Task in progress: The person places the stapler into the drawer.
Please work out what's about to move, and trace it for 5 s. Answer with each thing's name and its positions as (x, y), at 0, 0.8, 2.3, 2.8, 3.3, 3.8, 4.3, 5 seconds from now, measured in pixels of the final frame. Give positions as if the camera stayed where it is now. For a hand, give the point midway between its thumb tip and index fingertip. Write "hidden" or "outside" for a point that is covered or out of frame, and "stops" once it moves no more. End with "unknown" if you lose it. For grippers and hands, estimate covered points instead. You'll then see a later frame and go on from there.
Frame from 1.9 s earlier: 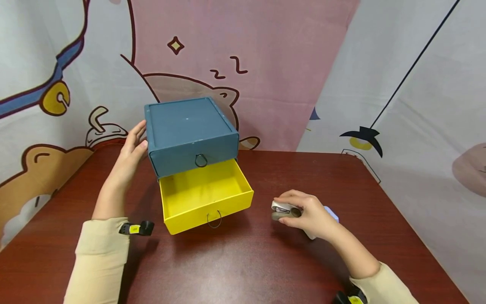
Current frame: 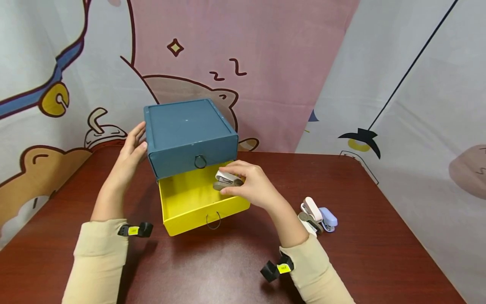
pale pink stapler: (312, 209) (312, 209) (312, 209) (312, 209) (311, 208) (310, 206) (308, 200) (291, 193)
right hand: (225, 181) (245, 185) (314, 203) (317, 208) (316, 209) (315, 206) (313, 198) (295, 192)

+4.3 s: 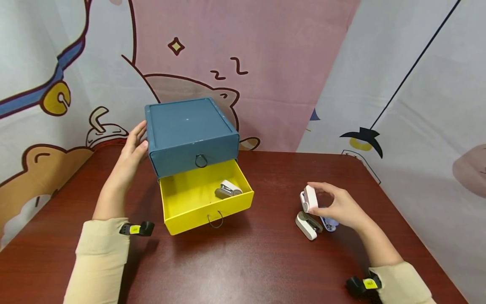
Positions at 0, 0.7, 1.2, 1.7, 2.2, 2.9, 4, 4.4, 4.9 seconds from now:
pale pink stapler: (309, 199) (292, 192) (270, 185) (242, 180) (221, 178) (212, 185) (204, 192) stops
right hand: (314, 197) (296, 191) (275, 184) (246, 179) (226, 176) (214, 183) (247, 196) (273, 200) (297, 205)

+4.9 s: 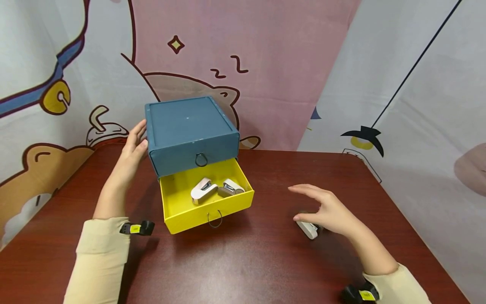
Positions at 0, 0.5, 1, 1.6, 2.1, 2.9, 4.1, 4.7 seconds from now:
light blue stapler: (329, 217) (329, 217) (329, 217) (329, 218) (328, 212) (301, 197) (221, 189) (187, 190)
right hand: (297, 204) (323, 209) (331, 213) (332, 216) (331, 210) (304, 195) (222, 189) (188, 189)

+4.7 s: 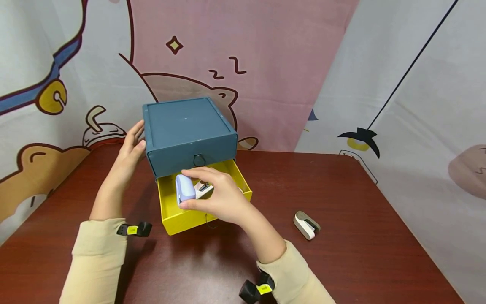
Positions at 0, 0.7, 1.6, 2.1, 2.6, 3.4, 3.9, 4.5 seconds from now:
light blue stapler: (185, 190) (179, 193) (184, 201) (187, 206) stops
yellow drawer with loop handle: (204, 202) (204, 202) (204, 202) (204, 202) (204, 202) (205, 202) (205, 199) (200, 187)
right hand: (186, 189) (179, 192) (179, 195) (199, 207) (214, 219) (218, 230) (218, 224) (210, 203)

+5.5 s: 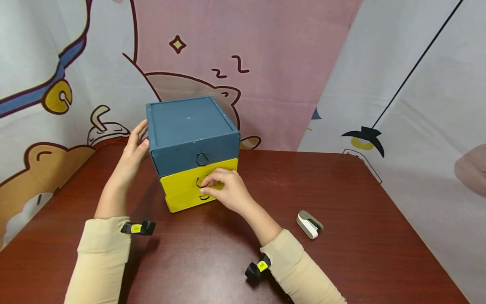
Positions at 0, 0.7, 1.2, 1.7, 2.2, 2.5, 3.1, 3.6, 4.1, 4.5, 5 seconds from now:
yellow drawer with loop handle: (199, 198) (199, 198) (200, 198) (201, 198) (204, 207) (207, 211) stops
right hand: (206, 190) (213, 199) (211, 204) (214, 211) (220, 227) (224, 236) (226, 244) (249, 235) (287, 225) (305, 222) (310, 225)

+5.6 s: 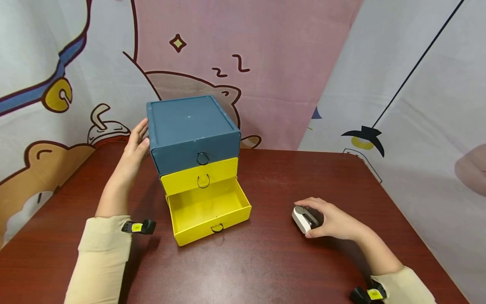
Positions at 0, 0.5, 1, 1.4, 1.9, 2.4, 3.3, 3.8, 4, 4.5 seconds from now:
white and gray stapler: (305, 220) (288, 213) (265, 204) (247, 199) (230, 194) (228, 197) (225, 207) stops
right hand: (305, 220) (288, 213) (265, 204) (246, 198) (230, 195) (228, 196) (228, 208) (227, 230) (227, 232) (226, 236)

